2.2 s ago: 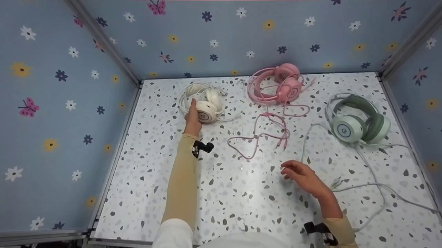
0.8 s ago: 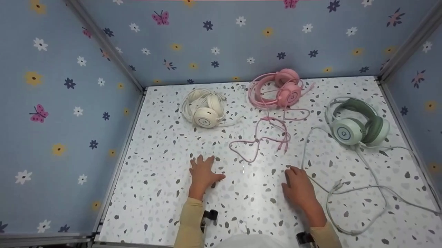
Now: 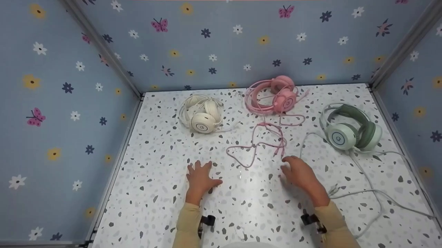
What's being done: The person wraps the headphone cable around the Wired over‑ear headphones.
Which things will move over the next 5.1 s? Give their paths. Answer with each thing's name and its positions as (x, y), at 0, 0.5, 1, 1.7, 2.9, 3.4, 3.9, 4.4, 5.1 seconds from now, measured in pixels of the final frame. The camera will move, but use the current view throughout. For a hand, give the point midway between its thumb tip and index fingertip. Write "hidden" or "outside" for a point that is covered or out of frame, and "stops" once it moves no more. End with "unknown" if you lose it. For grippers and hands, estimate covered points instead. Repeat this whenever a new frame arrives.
pink wired over-ear headphones: (274, 96) (274, 96) (270, 95) (271, 96) (256, 146) (255, 156) (258, 155) (264, 152) (255, 137)
left hand: (212, 168) (212, 167) (212, 168) (212, 168) (212, 167) (212, 167) (226, 160) (234, 164) (232, 138)
right hand: (277, 160) (284, 101) (273, 93) (275, 98) (267, 150) (263, 159) (274, 169) (281, 179) (279, 182)

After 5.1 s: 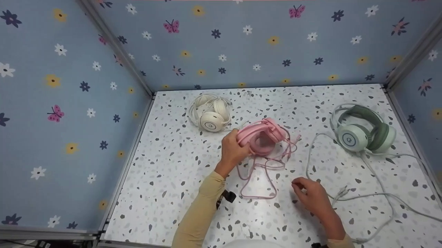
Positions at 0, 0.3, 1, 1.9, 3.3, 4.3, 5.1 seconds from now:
pink wired over-ear headphones: (262, 136) (255, 139) (251, 154) (244, 128) (243, 127) (253, 122) (247, 120)
left hand: (239, 137) (228, 136) (215, 144) (202, 132) (201, 132) (212, 130) (213, 123)
right hand: (286, 182) (289, 170) (311, 121) unknown

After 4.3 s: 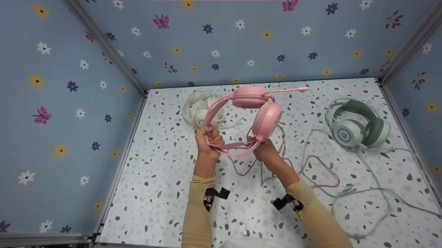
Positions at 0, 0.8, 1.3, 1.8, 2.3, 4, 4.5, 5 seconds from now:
pink wired over-ear headphones: (247, 120) (240, 118) (248, 129) (258, 142) (264, 156) (250, 133) (246, 124) (248, 123)
left hand: (206, 129) (206, 121) (215, 125) (227, 132) (231, 141) (210, 130) (205, 127) (206, 127)
right hand: (244, 140) (256, 161) (273, 147) (286, 122) (288, 119) unknown

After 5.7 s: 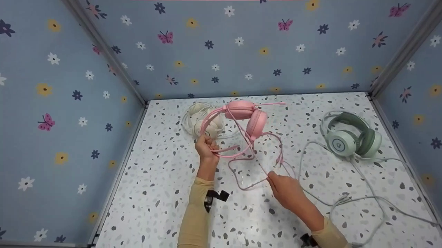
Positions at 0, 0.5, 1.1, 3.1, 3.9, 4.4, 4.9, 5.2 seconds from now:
pink wired over-ear headphones: (237, 127) (225, 127) (241, 140) (234, 145) (247, 143) (231, 125) (227, 129) (229, 137)
left hand: (202, 137) (192, 135) (203, 136) (196, 138) (204, 135) (193, 132) stops
right hand: (265, 179) (279, 180) (290, 134) (278, 121) unknown

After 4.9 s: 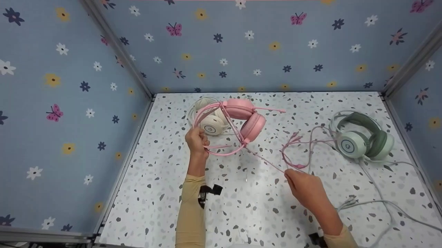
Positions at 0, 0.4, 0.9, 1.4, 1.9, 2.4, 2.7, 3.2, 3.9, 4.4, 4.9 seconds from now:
pink wired over-ear headphones: (233, 125) (236, 134) (253, 157) (258, 163) (254, 162) (253, 141) (244, 124) (230, 117) (233, 121) (250, 136) (257, 145)
left hand: (196, 129) (199, 129) (220, 139) (224, 145) (217, 147) (212, 138) (204, 131) (194, 129) (197, 129) (212, 128) (223, 132)
right hand: (282, 174) (305, 156) (292, 135) (273, 127) (265, 137) (262, 151) (267, 163) (284, 178) (293, 168) (294, 140) (293, 129)

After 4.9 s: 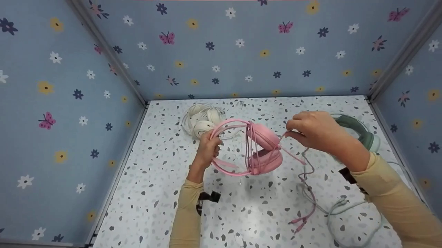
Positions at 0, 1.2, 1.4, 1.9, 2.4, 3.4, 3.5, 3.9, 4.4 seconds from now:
pink wired over-ear headphones: (249, 147) (254, 173) (252, 173) (252, 159) (251, 148) (229, 124) (227, 125) (222, 124) (220, 129)
left hand: (217, 136) (222, 153) (220, 155) (214, 151) (213, 146) (194, 136) (192, 137) (188, 137) (189, 138)
right hand: (283, 131) (262, 141) (261, 144) unknown

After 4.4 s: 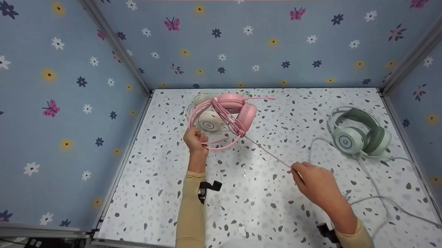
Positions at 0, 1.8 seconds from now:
pink wired over-ear headphones: (225, 120) (259, 164)
left hand: (193, 129) (224, 147)
right hand: (287, 169) (266, 131)

